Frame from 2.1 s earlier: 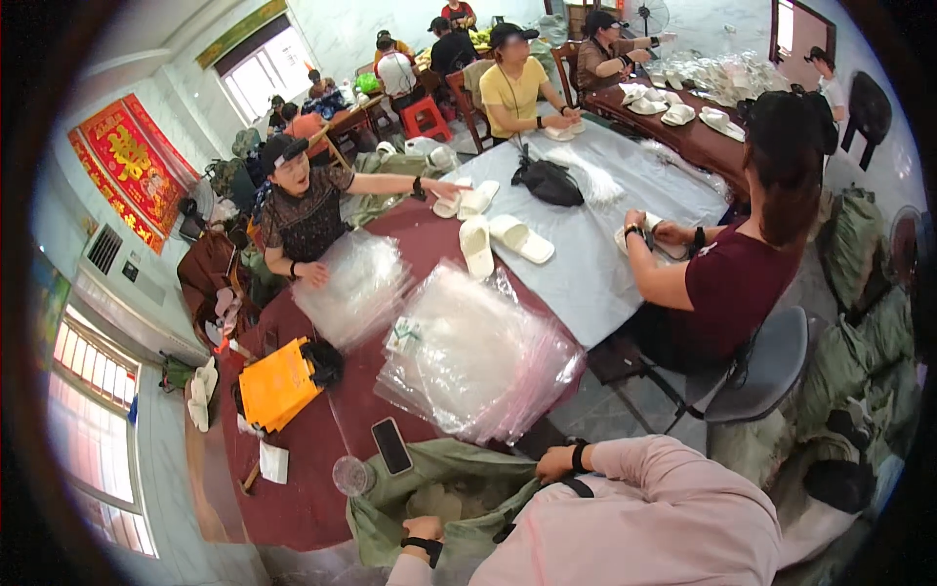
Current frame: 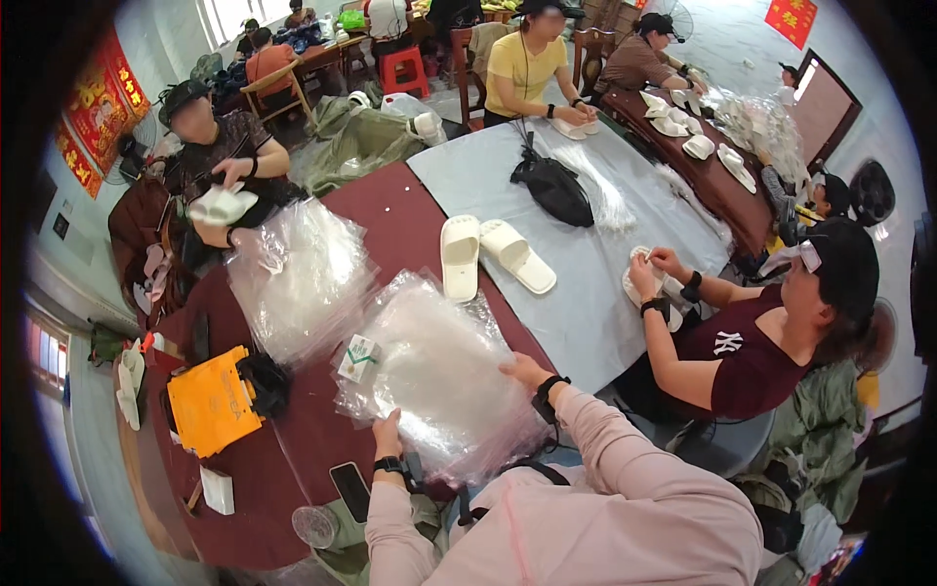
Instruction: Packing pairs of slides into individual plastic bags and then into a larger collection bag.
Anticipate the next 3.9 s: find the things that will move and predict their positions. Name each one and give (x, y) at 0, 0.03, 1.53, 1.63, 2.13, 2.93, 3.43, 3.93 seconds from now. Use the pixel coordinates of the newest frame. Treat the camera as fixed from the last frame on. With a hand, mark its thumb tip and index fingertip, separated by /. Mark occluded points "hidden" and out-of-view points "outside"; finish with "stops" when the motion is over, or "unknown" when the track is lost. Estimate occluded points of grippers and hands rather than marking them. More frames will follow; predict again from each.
pair of white slides: (488, 256) (488, 256) (490, 261) (484, 262) (493, 256) (496, 422) (517, 433) (524, 440)
left hand: (400, 410)/(396, 410) (397, 412)/(392, 412) (477, 450)/(465, 422) (477, 450)/(465, 422) (478, 442)/(467, 414) (462, 434)/(461, 416) (457, 413)/(455, 406) (456, 397)/(449, 400)
right hand: (500, 366)/(498, 358) (494, 367)/(493, 359) (467, 276)/(471, 261) (465, 274)/(471, 259) (488, 257)/(495, 247) (516, 424)/(505, 408) (525, 414)/(517, 421) (528, 416)/(521, 425)

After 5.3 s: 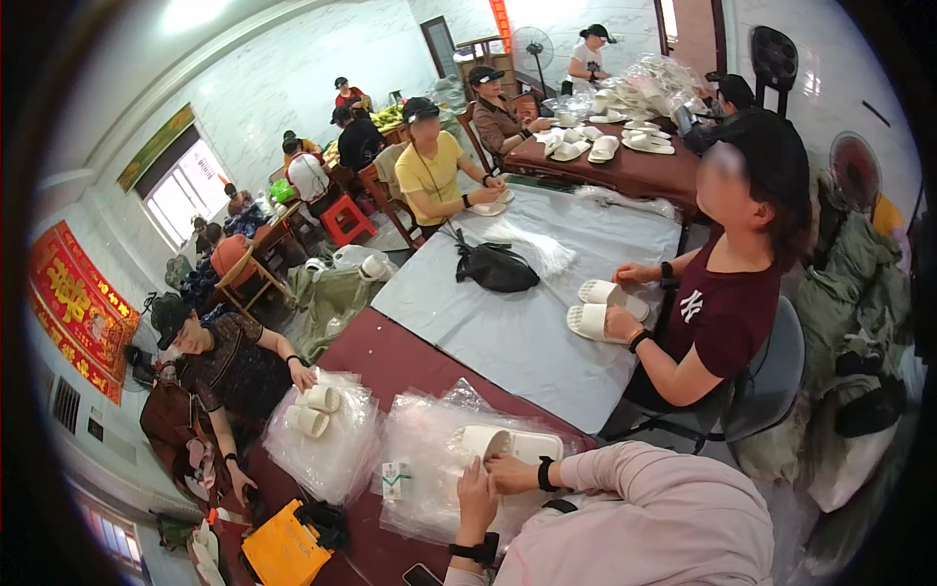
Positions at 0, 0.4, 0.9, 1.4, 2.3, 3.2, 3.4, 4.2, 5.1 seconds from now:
pair of white slides: (507, 448) (500, 450) (531, 429) (548, 467) (518, 454) (511, 451) (509, 456) (512, 443) (523, 480)
left hand: (494, 478)/(486, 467) (489, 482)/(474, 469) (441, 488)/(431, 461) (436, 475)/(430, 453) (477, 462)/(467, 436) (417, 488)/(403, 481) (424, 491)/(408, 482) (400, 484)/(399, 477) (458, 473)/(469, 468)
right hand: (490, 488)/(490, 481) (491, 487)/(487, 480) (541, 428)/(541, 432) (559, 446)/(559, 450) (521, 467)/(516, 465) (515, 478)/(512, 471) (513, 480)/(512, 474) (531, 453)/(522, 445) (524, 467)/(523, 469)

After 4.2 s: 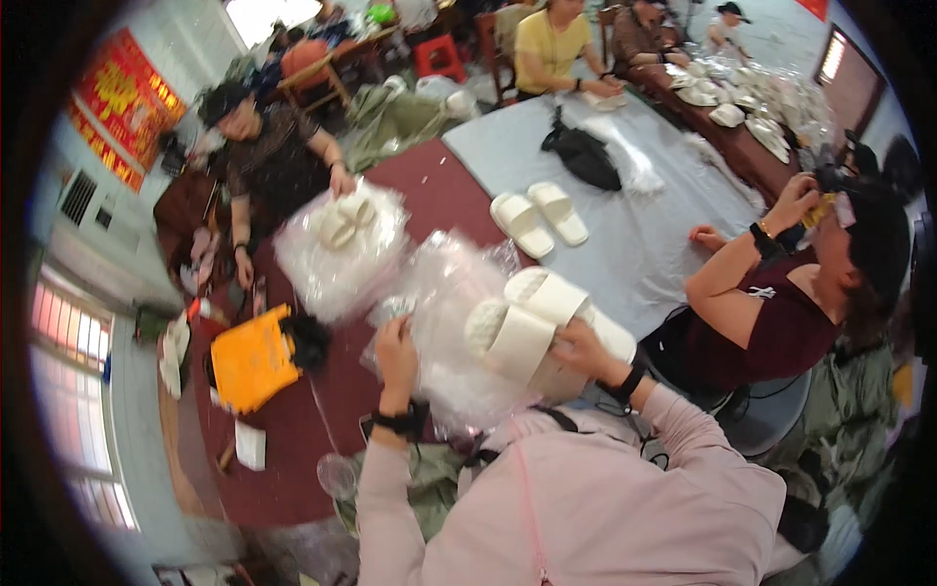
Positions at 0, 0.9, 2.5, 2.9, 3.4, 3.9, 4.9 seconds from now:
pair of white slides: (539, 328) (531, 371) (537, 345) (507, 337) (474, 318) (480, 341) (482, 346)
clear plastic bag: hidden (459, 329) (464, 325) (470, 326) (468, 332) (464, 352) (473, 355)
left hand: (407, 323)/(410, 315) (470, 336)/(483, 334) (494, 350)/(501, 321) (506, 372)/(518, 342) (542, 390)/(570, 362) (436, 384)/(424, 375) (424, 460)/(390, 464)
right hand: (552, 347)/(547, 335) (542, 358)/(537, 360) (516, 383)/(512, 373) (503, 381)/(496, 365) (485, 348)/(484, 327) (520, 358)/(499, 345) (552, 383)/(541, 371)

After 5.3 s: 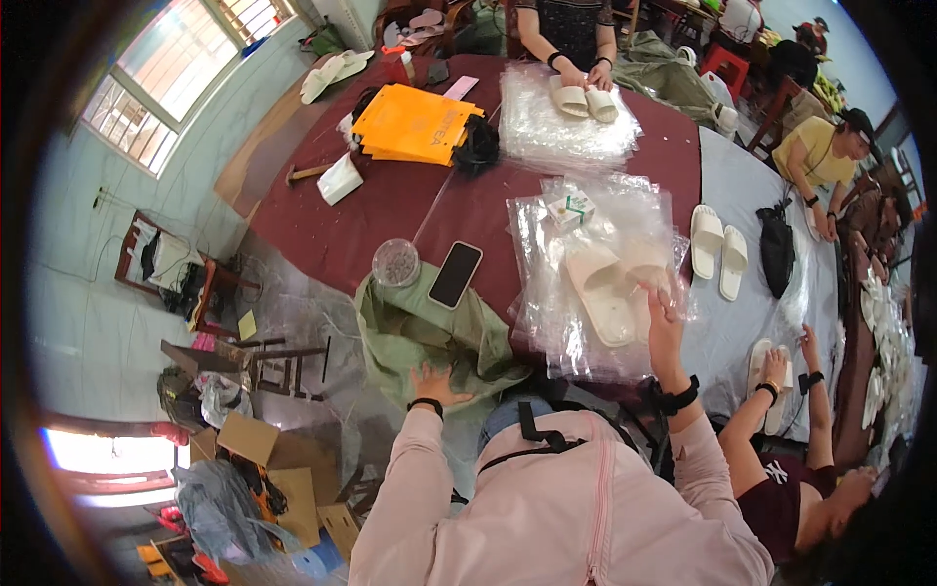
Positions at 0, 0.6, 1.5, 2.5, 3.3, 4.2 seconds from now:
pair of white slides: (622, 287) (579, 363) (435, 340) hidden hidden hidden
clear plastic bag: (612, 287) (581, 352) (438, 341) hidden hidden hidden
large green woven sack: (436, 341) (421, 353) (368, 353) (414, 354) (435, 376) (405, 323)
left hand: (468, 397)/(443, 365) (450, 379)/(443, 358) (371, 396)/(374, 398) (331, 378)/(339, 378) (422, 335)/(421, 324) (542, 298)/(538, 267)
right hand: (652, 297)/(640, 291) (658, 354)/(662, 311) (414, 405)/(408, 402) (474, 440)/(478, 428) (565, 406)/(565, 397) (603, 340)/(610, 319)

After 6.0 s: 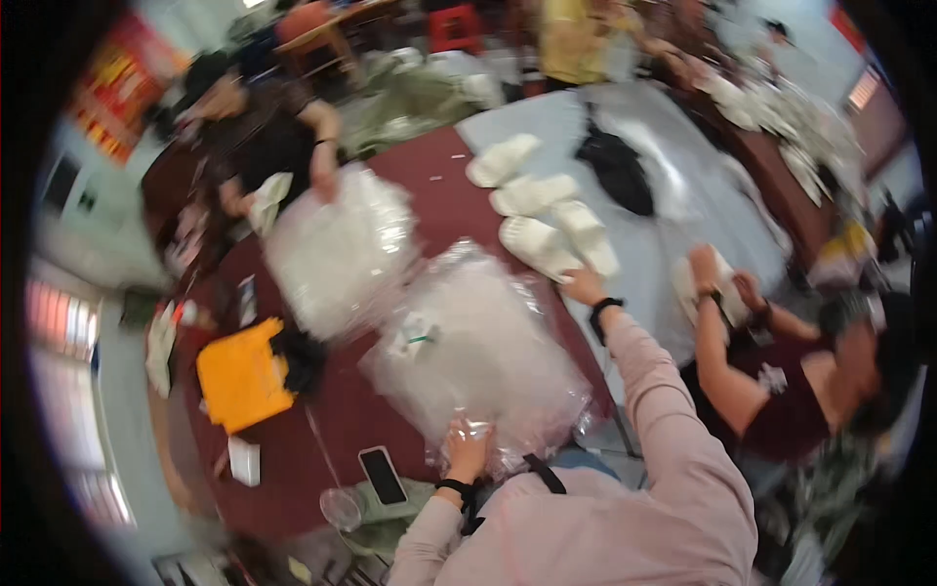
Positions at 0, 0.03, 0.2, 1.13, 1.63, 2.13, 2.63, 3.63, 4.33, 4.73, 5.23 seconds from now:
pair of white slides: (561, 245) (565, 245) (568, 244) (569, 347) (564, 435) (563, 453) (567, 388) (543, 359) (522, 343) (508, 371) (557, 390)
clear plastic bag: (479, 366) (479, 366) (479, 366) (479, 366) (479, 366) (479, 366) (482, 352) (470, 352) (466, 351) (462, 360) (493, 361)
left hand: (491, 441)/(488, 420) (492, 439)/(488, 418) (503, 422)/(497, 405) (518, 402)/(484, 387) (509, 442)/(519, 420) (501, 417)/(517, 400) (520, 387)/(521, 376) (523, 357)/(514, 342) (536, 350)/(535, 323) (522, 378)/(519, 354) (524, 384)/(533, 359)
right hand: (566, 282)/(568, 271) (571, 277)/(572, 268) (590, 252)/(586, 247) (532, 255)/(525, 254) (580, 433)/(571, 418) (582, 450)/(573, 441) (606, 369)/(587, 369) (513, 381)/(500, 378) (453, 410)/(446, 405) (521, 399)/(519, 391) (534, 421)/(538, 417)

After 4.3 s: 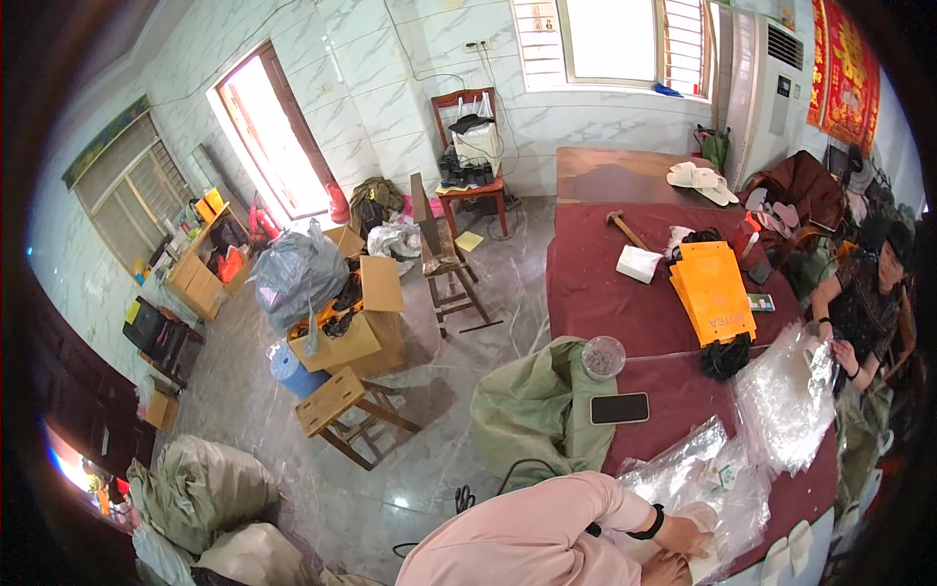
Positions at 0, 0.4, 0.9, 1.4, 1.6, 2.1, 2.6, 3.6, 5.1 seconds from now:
pair of white slides: (691, 545) (684, 536) (651, 567) (616, 565) (627, 552) (606, 579) (627, 579) (626, 571) (704, 524)
clear plastic bag: (697, 498) (704, 495) (702, 525) (704, 534) (691, 531) (696, 532) (704, 522) (698, 521) (703, 536)
left hand: (682, 556)/(704, 557) (674, 543)/(694, 543) (671, 545)/(688, 554) (674, 563)/(690, 569) (686, 553)/(691, 567) (649, 584)/(652, 584) (670, 568)/(689, 573) (653, 556)/(675, 562) (604, 549)/(643, 562)
right hand: (641, 473)/(647, 468) (648, 538)/(654, 537) (630, 546)/(629, 549) (604, 545)/(604, 545) (609, 530)/(614, 532) (597, 547)/(606, 547) (610, 556)/(614, 560) (611, 543)/(615, 545) (681, 521)/(691, 522)

